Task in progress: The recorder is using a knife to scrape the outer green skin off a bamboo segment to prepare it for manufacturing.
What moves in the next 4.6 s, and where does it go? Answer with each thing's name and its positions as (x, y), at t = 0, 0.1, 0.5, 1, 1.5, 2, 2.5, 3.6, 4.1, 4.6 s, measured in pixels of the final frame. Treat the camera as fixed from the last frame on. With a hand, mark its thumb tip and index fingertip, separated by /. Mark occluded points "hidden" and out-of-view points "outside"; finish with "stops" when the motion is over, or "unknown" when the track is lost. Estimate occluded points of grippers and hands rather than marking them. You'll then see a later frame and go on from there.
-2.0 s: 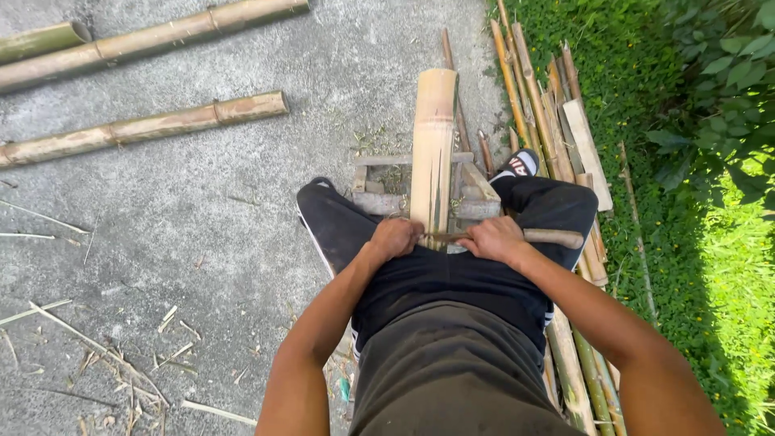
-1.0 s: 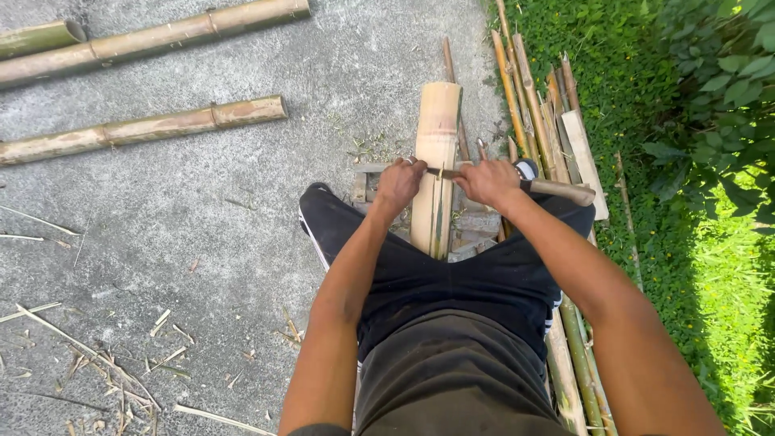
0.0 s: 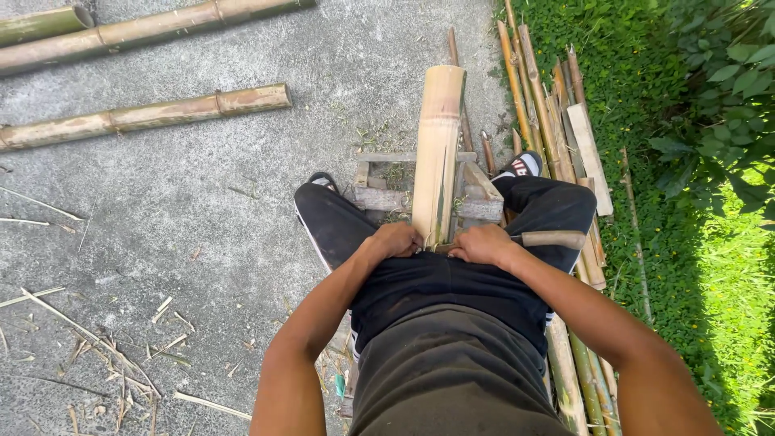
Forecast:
long knife with wooden handle: (523, 239) (527, 230) (528, 161) (527, 199) (516, 239) (534, 149) (531, 172) (521, 228) (523, 206) (519, 238)
left hand: (413, 247)/(420, 247) (410, 233)/(415, 233) (416, 158)/(421, 155) (419, 189)/(422, 187) (410, 246)/(410, 244) (426, 137)/(429, 134) (428, 161)/(425, 162) (416, 242)/(420, 243) (415, 193)/(413, 195) (410, 236)/(415, 237)
right hand: (451, 256)/(459, 249) (456, 239)/(463, 235) (455, 164)/(467, 160) (452, 198)/(467, 195) (445, 253)/(457, 250) (462, 143)/(474, 146) (456, 172)/(474, 173) (451, 249)/(467, 243) (449, 203)/(463, 203) (445, 248)/(457, 244)

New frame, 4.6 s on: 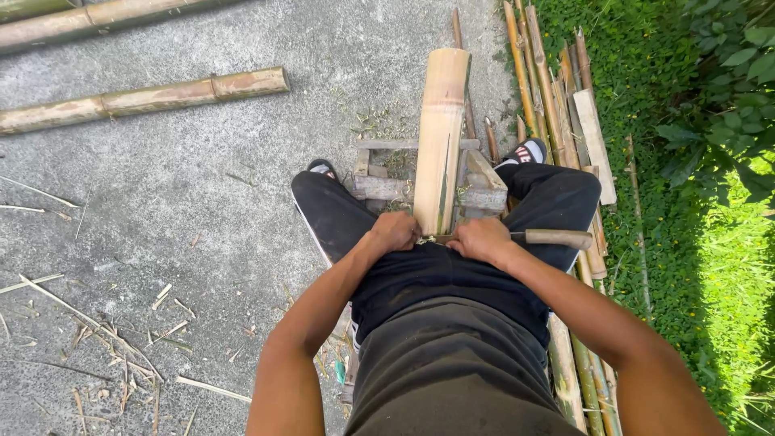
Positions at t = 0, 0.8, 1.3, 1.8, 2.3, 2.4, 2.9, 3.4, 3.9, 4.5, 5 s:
long knife with wooden handle: (523, 236) (531, 222) (540, 221) (545, 192) (538, 127) (537, 133) (537, 158) (532, 197) (530, 222) (540, 179) (535, 144)
left hand: (412, 232)/(418, 233) (420, 212)/(418, 212) (444, 206)/(443, 190) (428, 180)/(429, 154) (438, 117)/(434, 116) (438, 119)/(434, 120) (433, 149)/(431, 150) (429, 191)/(428, 190) (424, 239)/(423, 238) (430, 173)/(427, 175) (424, 135)/(429, 129)
right hand: (448, 247)/(460, 242) (454, 223)/(467, 220) (457, 212)/(470, 212) (467, 184)/(479, 184) (465, 126)/(480, 129) (465, 134)/(480, 135) (462, 164)/(479, 164) (459, 204)/(475, 201) (457, 237)/(470, 233) (463, 184)/(475, 183) (460, 148)/(474, 142)

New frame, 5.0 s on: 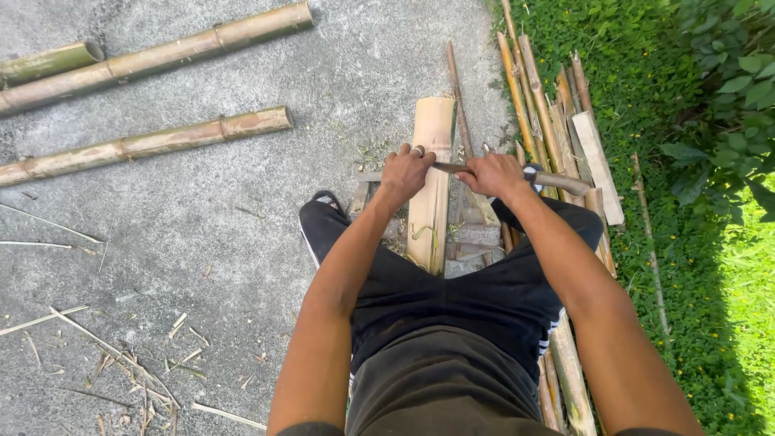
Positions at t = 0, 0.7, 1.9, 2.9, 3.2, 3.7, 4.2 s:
long knife with wooden handle: (534, 177) (531, 228) (536, 234) (536, 214) (533, 231) (528, 269) (538, 203)
left hand: (421, 168)/(427, 162) (422, 220)/(425, 216) (423, 226)/(423, 224) (422, 199)/(428, 193) (419, 219)/(424, 213) (416, 271)/(420, 263) (418, 185)/(421, 183)
right hand: (458, 180)/(473, 174) (456, 229)/(473, 226) (460, 236)/(472, 234) (460, 210)/(477, 209) (457, 229)/(474, 228) (453, 277)/(467, 271) (458, 197)/(469, 196)

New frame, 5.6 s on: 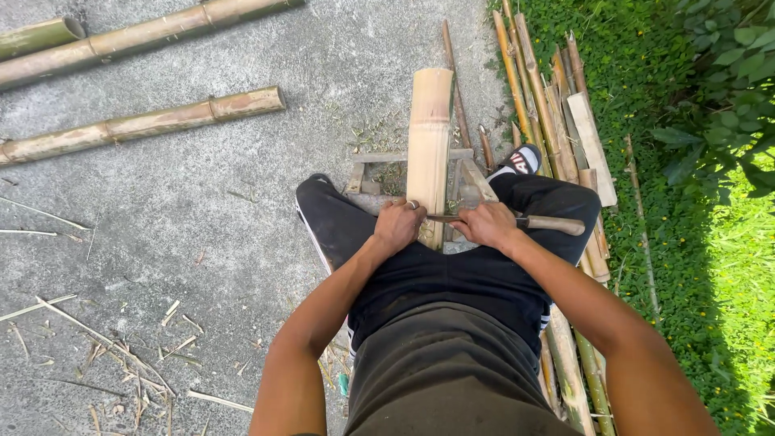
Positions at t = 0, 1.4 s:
long knife with wooden handle: (526, 222) (531, 159)
left hand: (418, 221)/(418, 217) (429, 154)/(433, 148)
right hand: (452, 226)/(467, 222) (460, 161)/(477, 160)

